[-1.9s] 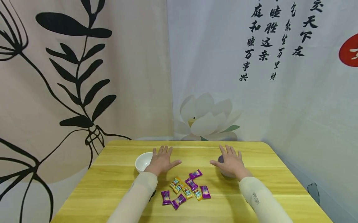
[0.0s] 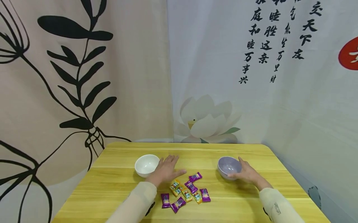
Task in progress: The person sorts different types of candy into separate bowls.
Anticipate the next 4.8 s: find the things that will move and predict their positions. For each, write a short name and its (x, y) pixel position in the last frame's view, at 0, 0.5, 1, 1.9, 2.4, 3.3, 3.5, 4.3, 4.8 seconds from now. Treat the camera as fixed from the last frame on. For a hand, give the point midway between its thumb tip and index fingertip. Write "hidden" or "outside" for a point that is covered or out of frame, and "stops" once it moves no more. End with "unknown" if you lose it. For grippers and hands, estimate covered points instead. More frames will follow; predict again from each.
purple wrapped candy: (195, 177) (195, 177) (195, 177) (195, 177) (197, 177) (193, 173) (194, 168) (212, 161) (225, 162)
left hand: (179, 163) (183, 166) (189, 171) (190, 175) (191, 179) (188, 174) (189, 169) (207, 162) (221, 163)

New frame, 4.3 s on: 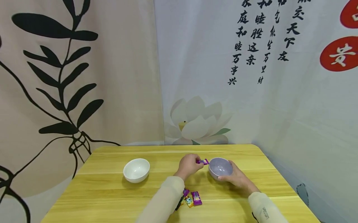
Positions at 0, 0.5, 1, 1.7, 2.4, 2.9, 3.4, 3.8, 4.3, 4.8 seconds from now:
purple wrapped candy: (203, 162) (216, 163) (221, 172) stops
purple wrapped candy: (186, 193) (186, 193) (186, 193) (186, 193) (186, 193) (184, 191) (186, 189) (185, 185) (186, 176) (191, 169)
left hand: (198, 164) (211, 164) (204, 163) (185, 171) (178, 186) (180, 188) (181, 188) (180, 186) (181, 178) (187, 172)

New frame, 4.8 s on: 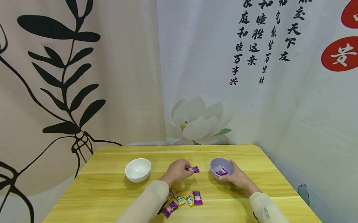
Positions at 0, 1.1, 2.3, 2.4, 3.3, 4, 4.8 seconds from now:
purple wrapped candy: (192, 169) (213, 165) (224, 172) stops
purple wrapped candy: (197, 198) (197, 198) (197, 198) (197, 198) (197, 198) (205, 197) (200, 187)
left hand: (189, 171) (209, 166) (194, 173) (192, 174) (192, 191) (200, 196) (195, 187)

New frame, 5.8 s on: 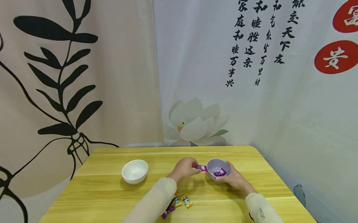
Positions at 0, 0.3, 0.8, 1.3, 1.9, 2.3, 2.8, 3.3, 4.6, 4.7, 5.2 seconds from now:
purple wrapped candy: (201, 168) (206, 163) (218, 172) stops
purple wrapped candy: hidden hidden hidden hidden (154, 208) (154, 208) (154, 208) (154, 209) (152, 208) (152, 207) (156, 193)
left hand: (196, 170) (201, 166) (207, 162) (199, 163) (179, 165) (164, 180) (155, 196) (156, 202) (149, 209) (149, 207) (155, 196)

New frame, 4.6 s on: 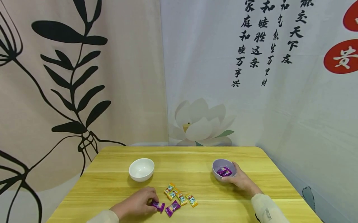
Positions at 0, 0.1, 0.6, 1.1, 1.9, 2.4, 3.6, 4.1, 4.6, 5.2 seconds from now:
purple wrapped candy: (158, 206) (158, 204) (162, 191) (176, 180) (194, 165) (210, 162) (222, 171) stops
left hand: (155, 207) (155, 205) (161, 193) (174, 182) (191, 167) (207, 164) (195, 165) (179, 172) (170, 191) (170, 209)

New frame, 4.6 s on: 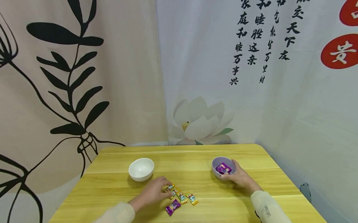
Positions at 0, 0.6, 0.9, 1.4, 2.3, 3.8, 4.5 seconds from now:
purple wrapped candy: (173, 207) (174, 206) (174, 206) (173, 204) (177, 188) (204, 159) (220, 168)
left hand: (170, 190) (170, 208) (169, 208) (168, 204) (174, 189) (199, 160) (215, 159)

